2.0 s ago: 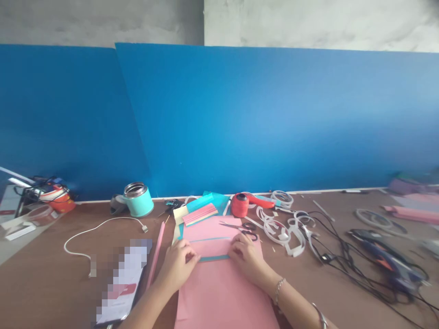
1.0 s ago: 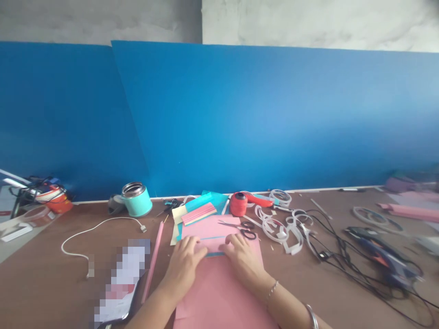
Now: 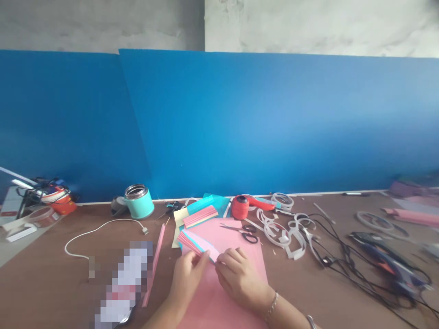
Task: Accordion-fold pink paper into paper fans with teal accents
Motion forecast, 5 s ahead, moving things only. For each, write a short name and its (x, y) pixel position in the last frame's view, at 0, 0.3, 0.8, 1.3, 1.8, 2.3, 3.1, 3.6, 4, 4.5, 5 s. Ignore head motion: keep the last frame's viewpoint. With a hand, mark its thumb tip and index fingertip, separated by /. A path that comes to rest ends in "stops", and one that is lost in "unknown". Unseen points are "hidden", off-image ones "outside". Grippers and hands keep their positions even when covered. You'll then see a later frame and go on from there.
pink paper strip with teal and yellow accents: (204, 248) (208, 241) (214, 253) (215, 251) (214, 251) (214, 251) (216, 251) (215, 252) (214, 236) (200, 238) (216, 247)
left hand: (207, 252)/(204, 268) (196, 253)/(206, 242) (199, 258)/(200, 264) (197, 252)/(193, 261) (197, 252)/(191, 260) (194, 253)/(189, 260) (197, 254)/(205, 250) (186, 256)/(200, 265) (196, 258)/(205, 260) (201, 251)/(202, 257) (200, 251)/(206, 252)
right hand: (223, 266)/(216, 270) (228, 269)/(212, 261) (231, 257)/(227, 264) (236, 250)/(239, 260) (235, 251)/(243, 258) (236, 251)/(242, 258) (236, 251)/(232, 250) (238, 261)/(233, 262) (235, 251)/(233, 258) (225, 270)/(214, 268) (233, 250)/(225, 250)

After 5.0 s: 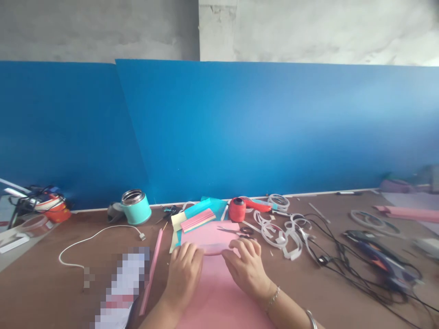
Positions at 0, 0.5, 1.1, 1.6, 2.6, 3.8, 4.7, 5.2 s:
pink paper strip with teal and yellow accents: (213, 249) (214, 256) (212, 255) (211, 254) (210, 251) (213, 258) stops
left hand: (197, 254)/(204, 256) (196, 262)/(198, 268) (192, 257)/(188, 265) (191, 257)/(187, 265) (170, 256)/(184, 262) (203, 261)/(208, 266) (192, 259)/(188, 267) (191, 258)/(189, 261)
right hand: (231, 252)/(223, 252) (230, 254)/(229, 260) (231, 248)/(234, 258) (231, 249)/(236, 258) (234, 255)/(231, 261) (223, 258)/(221, 262) (229, 252)/(231, 261) (229, 253)/(231, 257)

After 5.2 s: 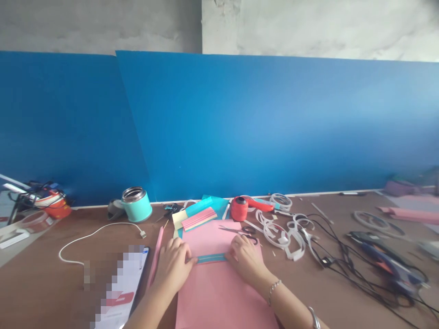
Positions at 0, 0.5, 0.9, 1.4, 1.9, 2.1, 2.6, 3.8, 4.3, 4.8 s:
pink paper strip with teal and yellow accents: (211, 258) (213, 256) (213, 249) (205, 247) (204, 253) (211, 254) (218, 255) stops
left hand: (192, 257)/(190, 259) (198, 261)/(209, 267) (171, 255)/(178, 265) (209, 252)/(211, 264) (196, 253)/(203, 238) (196, 257)/(207, 242) (203, 257)/(207, 264) (199, 253)/(197, 259) (198, 252)/(202, 249) (188, 258)/(204, 262)
right hand: (231, 252)/(232, 257) (226, 259)/(219, 262) (236, 257)/(234, 263) (231, 256)/(222, 259) (231, 271)/(217, 267) (226, 262)/(216, 258) (235, 256)/(227, 251) (232, 251)/(238, 258) (232, 252)/(230, 249) (242, 261)/(233, 263)

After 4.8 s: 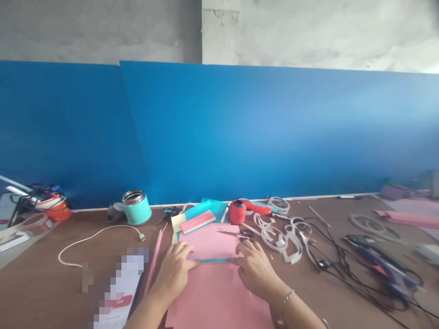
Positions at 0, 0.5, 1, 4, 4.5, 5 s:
pink paper strip with teal and yellow accents: (215, 260) (213, 248) (207, 240) (223, 239) (223, 247) (227, 242)
pleated pink paper strip: (198, 222) (198, 222) (198, 222) (235, 233) (244, 228) (254, 223)
left hand: (187, 261)/(202, 265) (186, 258)/(196, 259) (207, 231)/(210, 230) (221, 250)/(222, 249) (225, 249)/(225, 259) (227, 253)/(223, 262)
right hand: (240, 264)/(232, 266) (237, 253)/(234, 258) (219, 249)/(214, 243) (223, 239)/(225, 246) unknown

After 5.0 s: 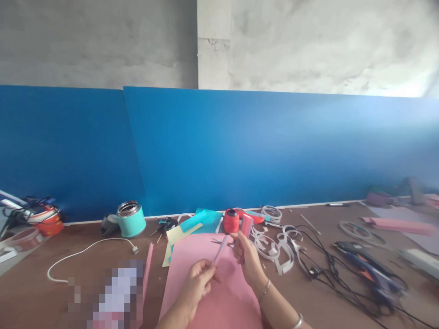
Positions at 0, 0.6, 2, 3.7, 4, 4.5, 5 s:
pink paper strip with teal and yellow accents: (220, 252) (224, 254) (204, 260) (209, 262) (209, 260) (208, 261) (203, 258)
pleated pink paper strip: (246, 231) (246, 237) (209, 260) (212, 261) (211, 260) (211, 260) (212, 266)
left hand: (219, 263)/(216, 273) (212, 261)/(213, 252) (208, 255)/(210, 256) (209, 258)/(213, 261) (212, 258)/(213, 258) (206, 255)/(213, 257) (203, 251)/(207, 259)
right hand: (236, 233)/(234, 244) (229, 237)/(236, 249) (211, 260)/(212, 264) unknown

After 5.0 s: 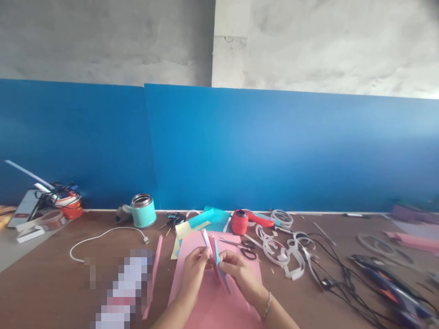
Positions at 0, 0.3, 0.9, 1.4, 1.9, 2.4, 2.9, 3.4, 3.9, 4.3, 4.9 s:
pleated pink paper strip: (219, 263) (218, 261) (219, 261) (218, 260) (218, 259) (214, 257) (211, 250) (210, 248) (209, 249) (215, 251) (214, 255)
left hand: (211, 248)/(215, 256) (214, 251)/(219, 255) (215, 253)/(221, 254) (218, 255)/(220, 254) (217, 255)/(220, 253) (213, 249)/(214, 259) (208, 247)/(211, 246) (214, 249)/(217, 255) (213, 249)/(217, 255) (216, 253)/(218, 256) (214, 252)/(209, 262)

